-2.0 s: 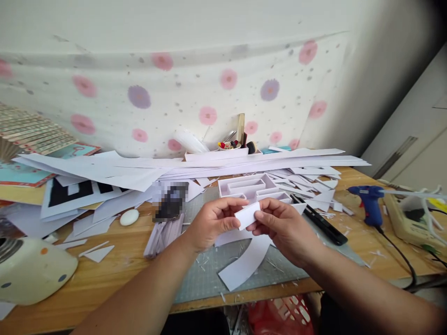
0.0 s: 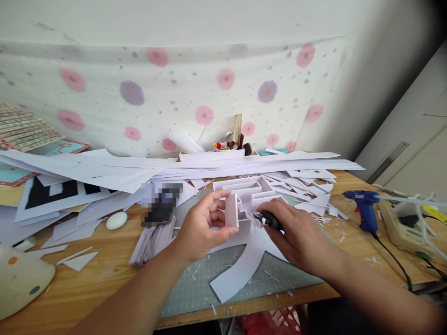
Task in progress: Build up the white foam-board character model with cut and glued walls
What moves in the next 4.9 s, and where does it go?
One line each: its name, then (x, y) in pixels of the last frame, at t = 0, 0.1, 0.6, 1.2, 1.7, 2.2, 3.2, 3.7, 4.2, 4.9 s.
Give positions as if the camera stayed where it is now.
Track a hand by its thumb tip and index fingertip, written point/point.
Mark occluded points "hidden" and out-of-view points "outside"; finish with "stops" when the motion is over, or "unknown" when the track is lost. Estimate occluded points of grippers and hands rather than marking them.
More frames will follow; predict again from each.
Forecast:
small white foam-board rectangle: (232, 210) (231, 209) (234, 213) (234, 215) (236, 222) (239, 225) (240, 230) (241, 234) (237, 221) (242, 223)
black utility knife: (270, 221) (265, 222) (262, 229) (261, 229) (262, 233) (269, 231) (264, 232) (264, 226) (268, 214) (271, 219)
left hand: (240, 230)/(230, 195) (239, 229)/(228, 196) (245, 230)/(229, 203) (245, 235)/(229, 207) (245, 241)/(229, 213) (248, 248)/(232, 216) (250, 256)/(234, 222) (250, 261)/(235, 225) (246, 237)/(230, 213) (227, 207)/(231, 216)
right hand: (266, 224)/(257, 215) (258, 230)/(254, 216) (255, 241)/(254, 226) (254, 241)/(255, 230) (257, 248)/(261, 239) (263, 241)/(263, 236) (260, 243)/(263, 238) (258, 234)/(262, 229) (255, 216)/(263, 226) (254, 223)/(260, 231)

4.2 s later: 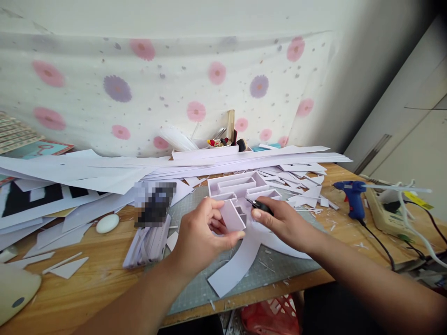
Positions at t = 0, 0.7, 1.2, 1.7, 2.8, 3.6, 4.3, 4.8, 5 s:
small white foam-board rectangle: (233, 216) (237, 218) (237, 214) (236, 220) (239, 228) (238, 227) (239, 213) (233, 214) (231, 212)
black utility knife: (262, 207) (265, 212) (265, 211) (260, 220) (263, 202) (259, 203) (267, 212) (275, 208) (275, 211)
left hand: (241, 232)/(225, 208) (221, 202)/(226, 212) (237, 234)/(231, 209) (240, 242)/(222, 216) (243, 254)/(218, 225) (242, 250)/(217, 227) (231, 217)/(227, 208) (229, 212)/(227, 215) (228, 209)/(224, 212)
right hand: (250, 210)/(258, 220) (248, 217)/(255, 225) (255, 215)/(249, 206) (263, 220)/(261, 220) (264, 207)/(267, 208) (262, 207)/(265, 207) (246, 212)/(252, 219) (255, 204)/(252, 208) (254, 208)/(252, 209)

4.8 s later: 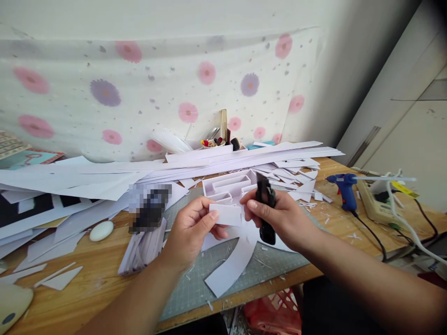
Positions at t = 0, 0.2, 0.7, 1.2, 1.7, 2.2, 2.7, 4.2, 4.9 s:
small white foam-board rectangle: (226, 215) (224, 212) (236, 201) (223, 236) (203, 240) (200, 241) (201, 242) (219, 231) (218, 223)
black utility knife: (266, 207) (266, 209) (270, 202) (242, 225) (216, 227) (214, 230) (218, 234) (243, 209) (249, 217)
left hand: (221, 212)/(220, 216) (220, 209)/(217, 213) (212, 206)/(215, 206) (201, 221)/(203, 223) (196, 230)/(197, 229) (196, 230)/(196, 229) (197, 231)/(197, 229) (212, 220)/(217, 212) (230, 237)/(225, 222)
right hand: (246, 203)/(245, 208) (246, 208)/(244, 208) (250, 205)/(254, 208) (236, 233)/(248, 237) (210, 238)/(221, 241) (206, 242)/(216, 245) (212, 239)/(221, 244) (230, 218)/(232, 223) (248, 220)/(249, 221)

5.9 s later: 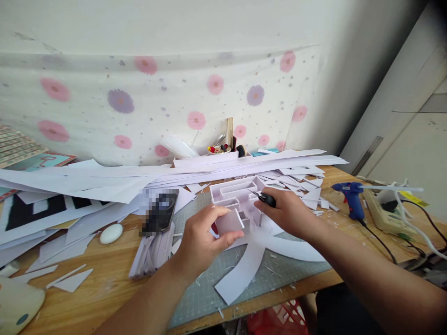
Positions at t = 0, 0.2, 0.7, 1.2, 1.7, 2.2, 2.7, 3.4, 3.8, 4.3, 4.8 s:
small white foam-board rectangle: (230, 221) (232, 221) (235, 209) (231, 210) (228, 217) (212, 241) (209, 240) (247, 238) (302, 213) stops
black utility knife: (267, 199) (262, 207) (255, 220) (260, 217) (248, 221) (230, 238) (221, 241) (256, 232) (322, 213) (316, 216) (316, 216)
left hand: (245, 233)/(232, 221) (240, 229)/(236, 212) (243, 228)/(231, 200) (242, 227)/(228, 196) (239, 225)/(231, 223) (209, 216)/(210, 220) (212, 228)/(210, 234) (215, 225)/(209, 230) stops
right hand: (258, 201)/(267, 208) (245, 215)/(247, 220) (241, 219)/(246, 226) (241, 222)/(242, 221) (234, 234)/(230, 219) (225, 240)/(220, 241) (221, 245)/(211, 240) (258, 231)/(255, 232) (309, 213)/(314, 217) (305, 215)/(308, 218) (306, 215)/(309, 219)

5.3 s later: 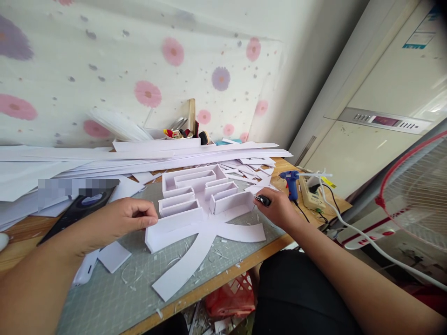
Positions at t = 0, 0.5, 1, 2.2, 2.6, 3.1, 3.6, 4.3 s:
small white foam-board rectangle: (252, 197) (230, 190) (211, 202) (194, 206) (194, 209) (195, 211) (196, 214) (200, 218)
black utility knife: (263, 200) (272, 200) (254, 209) (216, 216) (216, 216) (217, 216) (218, 215) (219, 211)
left hand: (159, 218)/(153, 228) (189, 196)/(188, 194) (217, 214)/(209, 192) (199, 224)/(192, 197) (199, 225)/(190, 199) (197, 230)/(191, 200) (199, 235)/(192, 202) (200, 238)/(196, 205)
right hand: (256, 200)/(258, 204) (243, 195)/(247, 197) (223, 218)/(220, 219) (212, 208)/(219, 214) (213, 207)/(221, 214) (214, 207)/(222, 217) (214, 206)/(221, 214) (215, 202)/(222, 210)

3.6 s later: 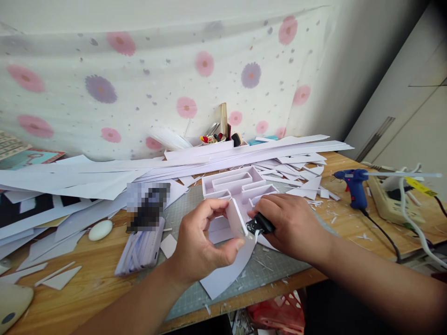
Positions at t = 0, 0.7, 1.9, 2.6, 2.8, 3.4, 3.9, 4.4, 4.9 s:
small white foam-board rectangle: (236, 219) (240, 224) (250, 244) (245, 227) (244, 223) (281, 200) (296, 205) (295, 200) (295, 199)
black utility knife: (261, 223) (260, 219) (261, 203) (297, 173) (293, 176) (302, 182) stops
left hand: (240, 241)/(231, 207) (242, 244)/(235, 210) (246, 261)/(245, 223) (240, 242)/(240, 213) (238, 237)/(243, 210) (243, 236)/(255, 210) (252, 264)/(266, 257) (251, 273)/(258, 271) (248, 268)/(255, 274)
right hand: (254, 211)/(262, 220) (255, 207)/(262, 216) (263, 205)/(262, 202) (296, 181)/(294, 166) (298, 185)/(296, 170) (283, 200)/(289, 208) (301, 206)/(308, 213) (298, 205)/(307, 213) (298, 203)/(307, 211)

